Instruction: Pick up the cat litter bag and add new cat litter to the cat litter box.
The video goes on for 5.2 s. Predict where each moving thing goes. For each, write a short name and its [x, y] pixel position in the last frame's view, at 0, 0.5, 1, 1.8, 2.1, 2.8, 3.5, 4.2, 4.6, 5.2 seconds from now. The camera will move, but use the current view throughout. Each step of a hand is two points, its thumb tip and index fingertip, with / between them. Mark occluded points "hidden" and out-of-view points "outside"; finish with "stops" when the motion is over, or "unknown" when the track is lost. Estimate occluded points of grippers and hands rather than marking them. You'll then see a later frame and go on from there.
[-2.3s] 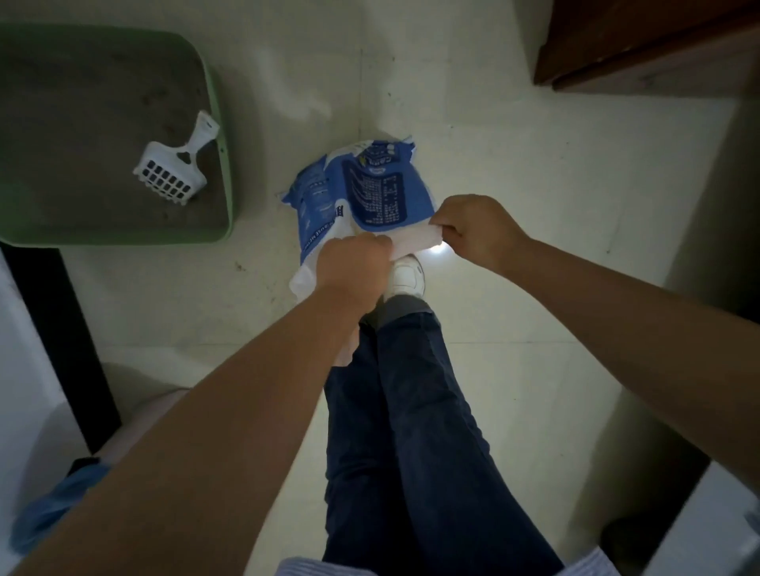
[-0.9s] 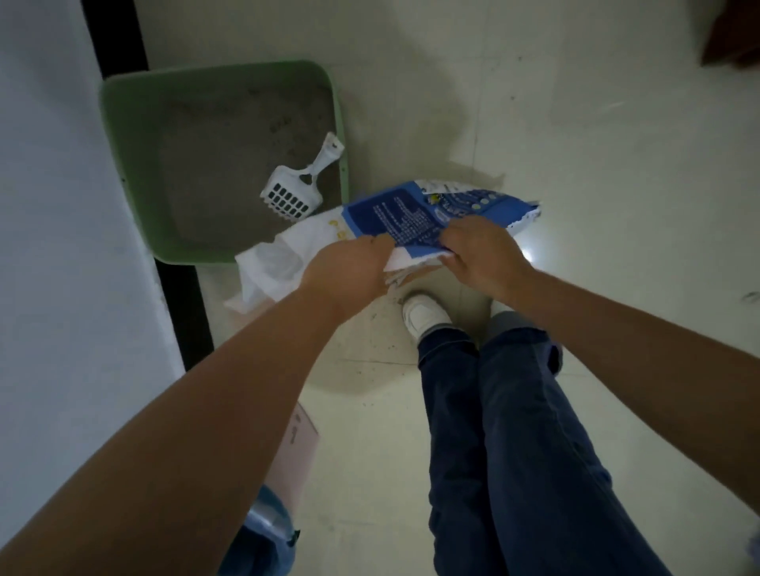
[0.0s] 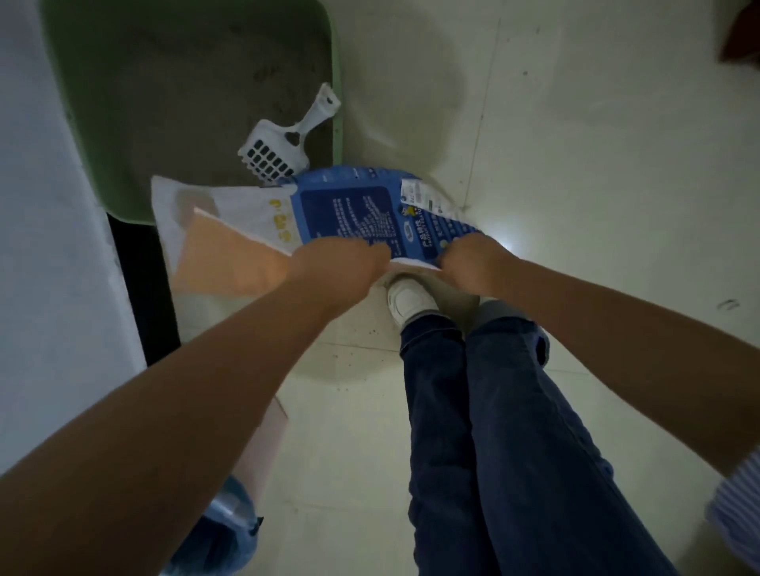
blue and white cat litter bag: [338, 223] [340, 276] [259, 266] [304, 259] [300, 258] [240, 214] [242, 158] [284, 215] [242, 151] [284, 170]
left hand: [370, 257]/[368, 250] [460, 336]/[465, 318] [241, 369]/[238, 349] [191, 370]/[217, 340] [184, 373]/[194, 346] [291, 256]/[327, 229] [338, 241]/[339, 254] [416, 243]/[405, 294] [277, 150]/[282, 240] [203, 113]/[226, 148]
right hand: [443, 276]/[445, 262] [512, 325]/[536, 282] [488, 350]/[590, 392] [463, 346]/[536, 403] [454, 350]/[521, 419] [431, 341]/[528, 408] [461, 273]/[559, 322] [534, 307]/[603, 297] [479, 275]/[503, 249] [418, 260]/[446, 237]

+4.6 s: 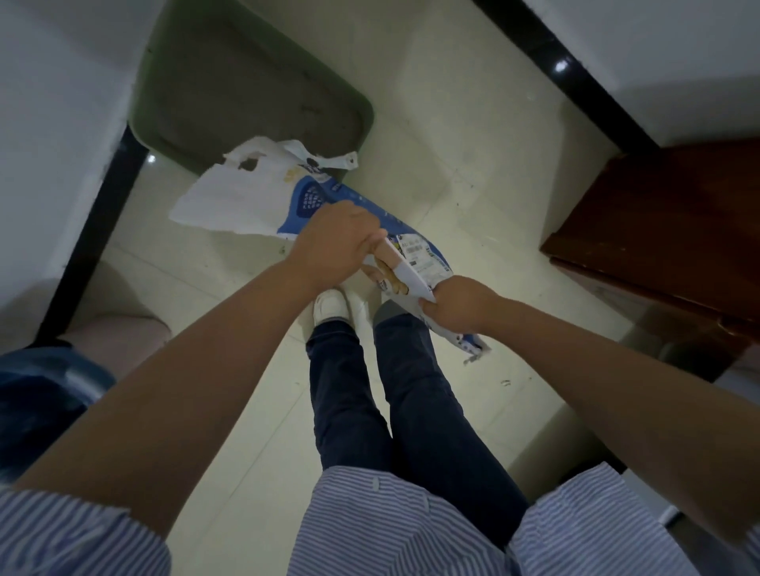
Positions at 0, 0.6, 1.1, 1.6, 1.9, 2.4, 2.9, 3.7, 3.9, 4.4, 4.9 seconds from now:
blue and white cat litter bag: [350, 208] [358, 220] [346, 215] [331, 193] [312, 189] [319, 230] [376, 243] [321, 211] [322, 223] [341, 200] [349, 190]
left hand: [379, 225]/[355, 251] [351, 193]/[338, 198] [336, 183]/[328, 188] [317, 165]/[309, 173] [297, 160]/[290, 171] [302, 197]/[297, 209] [368, 207]/[357, 221] [310, 181]/[300, 188] [312, 196]/[304, 203] [350, 234]/[345, 242] [354, 237]/[346, 248]
right hand: [416, 297]/[424, 293] [396, 282]/[404, 278] [384, 274]/[392, 277] [377, 257]/[384, 259] [363, 252]/[370, 258] [366, 285]/[372, 284] [405, 308]/[409, 306] [366, 276]/[372, 300] [366, 287]/[374, 282] [395, 290]/[407, 311] [411, 268]/[415, 277]

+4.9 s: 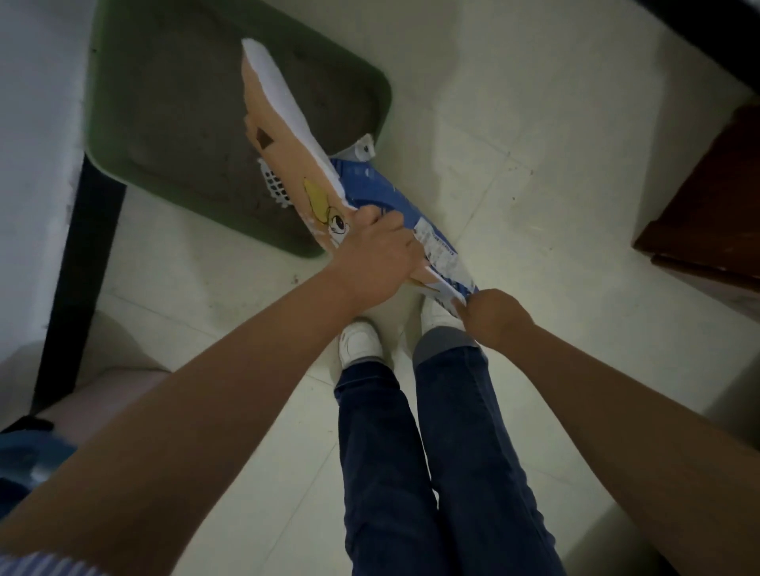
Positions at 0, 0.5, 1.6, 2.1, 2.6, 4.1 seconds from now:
blue and white cat litter bag: [362, 200] [353, 218] [392, 249] [472, 312] [536, 442] outside
left hand: [375, 271]/[364, 288] [232, 162]/[254, 135] [328, 223]/[337, 209] [435, 327]/[443, 312] [516, 438]/[497, 437] outside
right hand: [462, 300]/[468, 309] [451, 296]/[467, 309] [486, 312]/[503, 335] [580, 361]/[576, 366] [680, 463]/[677, 453] outside

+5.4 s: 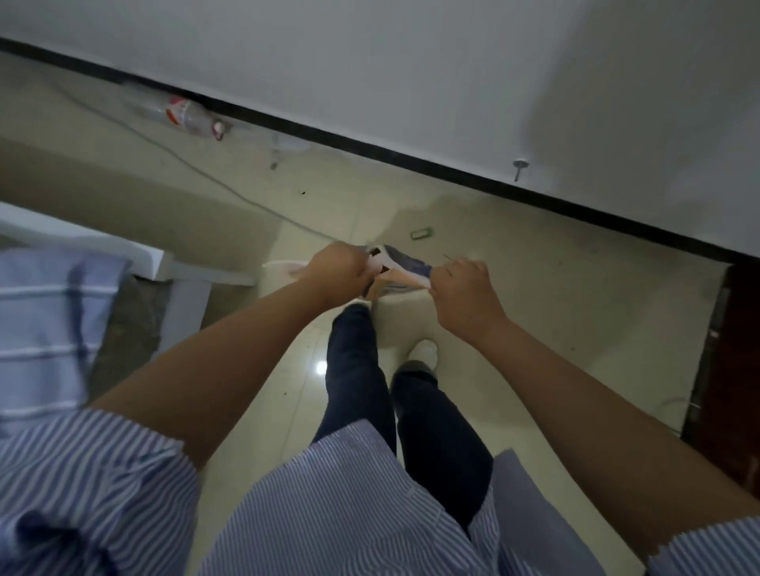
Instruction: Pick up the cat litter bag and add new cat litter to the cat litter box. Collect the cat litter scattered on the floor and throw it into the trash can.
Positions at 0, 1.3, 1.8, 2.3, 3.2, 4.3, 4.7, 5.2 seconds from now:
blue and white cat litter bag: [386, 271] [389, 176] [444, 189] hidden hidden hidden hidden hidden
left hand: [376, 256]/[365, 265] [372, 185]/[374, 172] [518, 248]/[543, 234] [501, 557]/[529, 566] outside outside outside outside
right hand: [450, 325]/[441, 308] [420, 216]/[421, 210] [518, 271]/[545, 265] outside outside outside outside outside

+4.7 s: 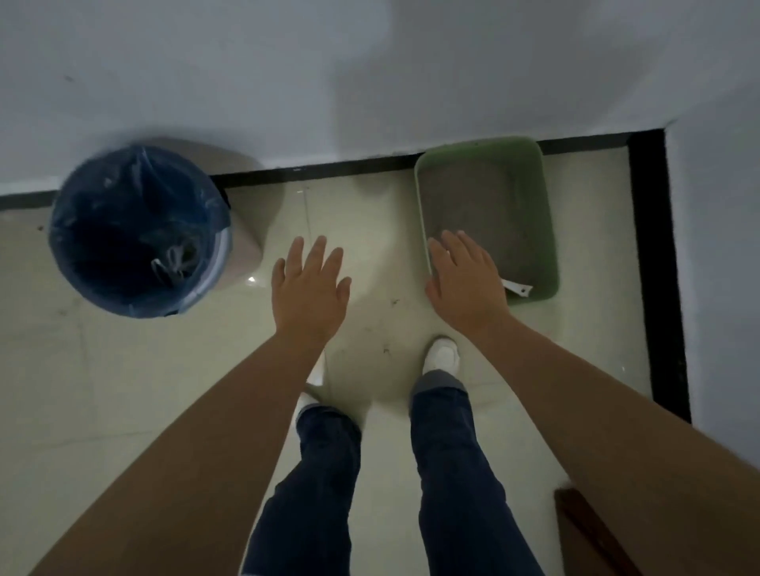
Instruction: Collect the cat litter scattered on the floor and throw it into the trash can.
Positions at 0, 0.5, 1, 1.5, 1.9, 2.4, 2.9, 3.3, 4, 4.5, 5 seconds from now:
loose cat litter granules: hidden hidden [340, 269] [340, 269] [340, 269] [339, 270] [332, 271] [351, 272] [316, 306] [333, 291] [313, 316]
left hand: [346, 272]/[337, 239] [321, 269]/[310, 249] [318, 239]/[308, 220] [322, 254]/[310, 236] [320, 261]/[310, 239] [325, 258]/[309, 240] [298, 250]/[279, 233] [344, 269]/[339, 246] [280, 302]/[253, 292] [324, 299]/[311, 276] [288, 337]/[257, 333]
right hand: [428, 270]/[432, 232] [376, 262]/[379, 238] [362, 229]/[365, 208] [351, 262]/[358, 241] [351, 237]/[356, 220] [341, 250]/[347, 236] [344, 246]/[348, 230] [346, 244]/[349, 226] [323, 309]/[314, 294] [343, 268]/[348, 249] [321, 311]/[313, 292]

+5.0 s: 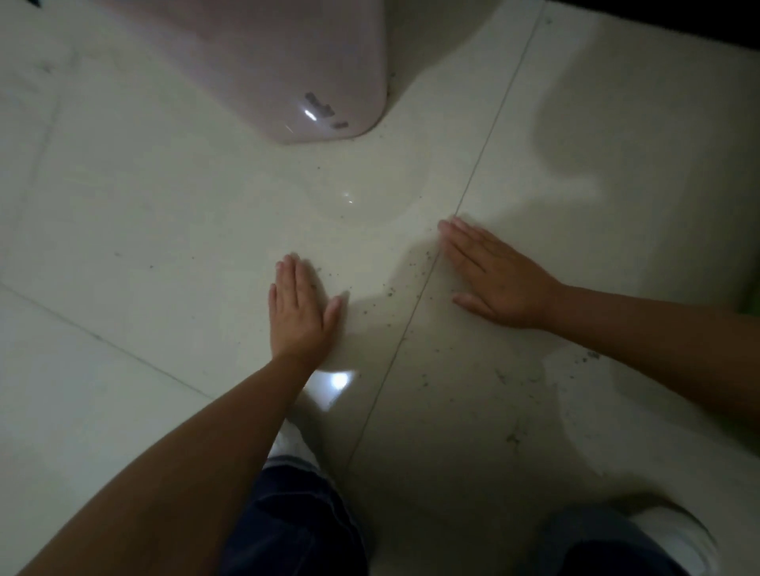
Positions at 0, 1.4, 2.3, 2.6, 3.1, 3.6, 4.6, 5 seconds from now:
loose cat litter granules: [416, 279] [461, 290] [476, 270] [476, 260] [481, 267] [516, 268] [464, 289] [466, 294]
left hand: [343, 293]/[296, 253] [446, 358]/[410, 288] [405, 312]/[382, 273] [395, 308]/[375, 267] [504, 284]/[455, 233] [514, 287]/[492, 256] [416, 274]/[399, 227] [458, 329]/[442, 264]
right hand: [442, 279]/[442, 232] [459, 248]/[464, 194] [439, 429]/[420, 393] [451, 358]/[449, 310] [546, 291]/[558, 251] [553, 280]/[566, 244] [473, 303]/[473, 266] [522, 285]/[537, 266]

